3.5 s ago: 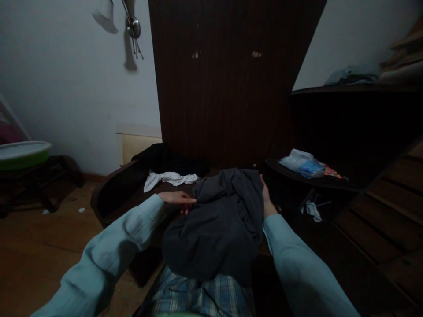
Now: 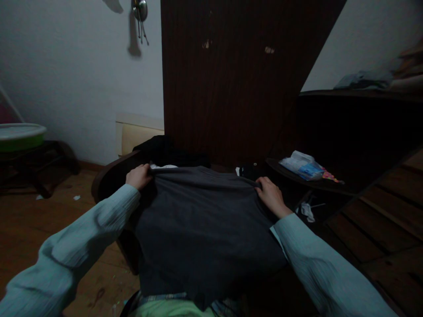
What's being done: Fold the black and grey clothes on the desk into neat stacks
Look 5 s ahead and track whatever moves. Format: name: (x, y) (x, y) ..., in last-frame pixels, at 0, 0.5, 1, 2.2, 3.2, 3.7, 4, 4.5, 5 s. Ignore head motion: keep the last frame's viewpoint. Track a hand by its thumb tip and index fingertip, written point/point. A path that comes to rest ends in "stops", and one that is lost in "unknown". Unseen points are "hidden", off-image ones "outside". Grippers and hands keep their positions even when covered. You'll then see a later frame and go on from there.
left hand: (152, 177)/(151, 173) (157, 161)/(156, 159) (172, 168)/(164, 154) (193, 187)/(193, 181) (177, 169)/(178, 158) (158, 168)/(162, 162) unknown
right hand: (258, 188)/(255, 187) (264, 172)/(266, 172) (235, 167)/(239, 160) (203, 187)/(204, 180) (205, 192)/(204, 186) stops

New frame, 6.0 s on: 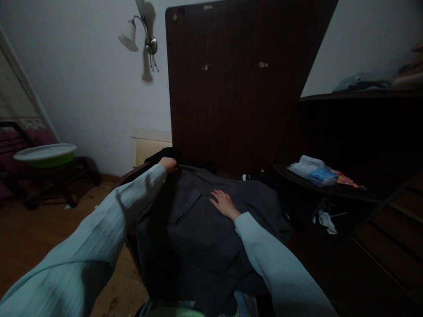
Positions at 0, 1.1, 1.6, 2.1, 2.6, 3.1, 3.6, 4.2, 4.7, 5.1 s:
right hand: (210, 200)/(211, 194) (210, 200)/(211, 194) (211, 199)/(211, 192) (206, 200)/(202, 199) (194, 201)/(189, 196) (199, 197)/(193, 193) (196, 200)/(190, 198) (201, 196)/(194, 194) (203, 197)/(198, 199) (204, 195)/(201, 199)

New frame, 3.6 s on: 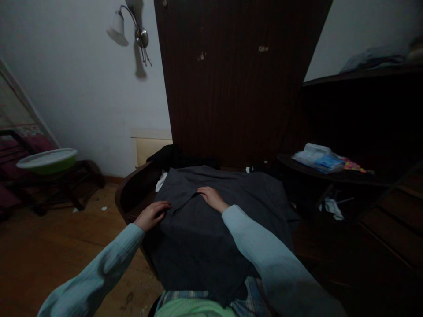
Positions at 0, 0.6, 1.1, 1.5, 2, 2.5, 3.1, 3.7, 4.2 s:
left hand: (165, 213)/(171, 210) (166, 203)/(169, 201) (165, 208)/(167, 209) (171, 191)/(174, 184) (179, 195)/(182, 186) (181, 196)/(181, 187) (194, 184)/(192, 186) (198, 189)/(203, 188) (199, 189)/(203, 188)
right hand: (201, 195)/(195, 194) (206, 190)/(200, 190) (208, 192)/(204, 194) (210, 190)/(207, 194) (203, 195)/(199, 197) (202, 196)/(197, 196) (203, 195)/(198, 196) (209, 193)/(204, 191) (280, 183)/(275, 185)

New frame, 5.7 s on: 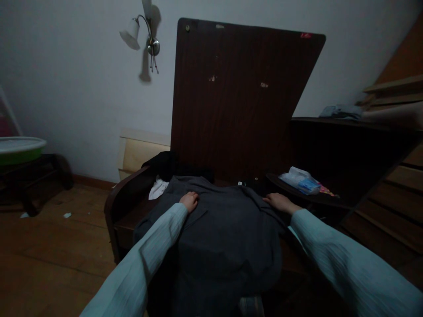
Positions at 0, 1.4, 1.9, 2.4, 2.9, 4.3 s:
dark grey T-shirt: (215, 241) (209, 242) (205, 242) (204, 243) (205, 239) (208, 239)
left hand: (196, 201)/(199, 200) (217, 211)/(218, 206) (220, 190)/(226, 198) (237, 199)/(233, 196) (239, 194)/(237, 192) (238, 205)/(241, 198)
right hand: (262, 197)/(266, 203) (269, 195)/(274, 198) (253, 193)/(249, 190) (261, 229)/(263, 226) (261, 230)/(261, 232) (263, 234)/(259, 232)

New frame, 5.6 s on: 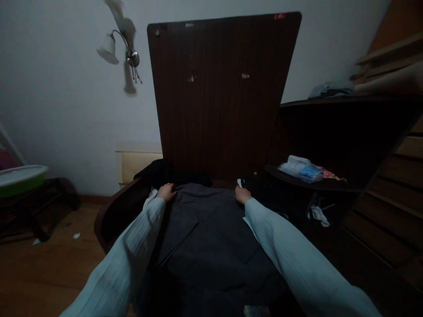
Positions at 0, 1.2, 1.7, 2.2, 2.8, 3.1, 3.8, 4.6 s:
dark grey T-shirt: (206, 245) (201, 241) (197, 241) (200, 242) stops
left hand: (175, 192)/(175, 190) (179, 191)/(178, 181) (193, 210)/(196, 203) (191, 211)/(196, 206) (197, 210)/(199, 205) (196, 210)/(200, 208) (197, 209)/(202, 206) (195, 211)/(199, 201)
right hand: (238, 194)/(236, 191) (217, 196)/(222, 184) (221, 233)/(219, 217) (235, 229)/(229, 222) (239, 229)/(237, 232) (239, 229)/(233, 228) (252, 222)/(255, 220) (251, 223)/(253, 218)

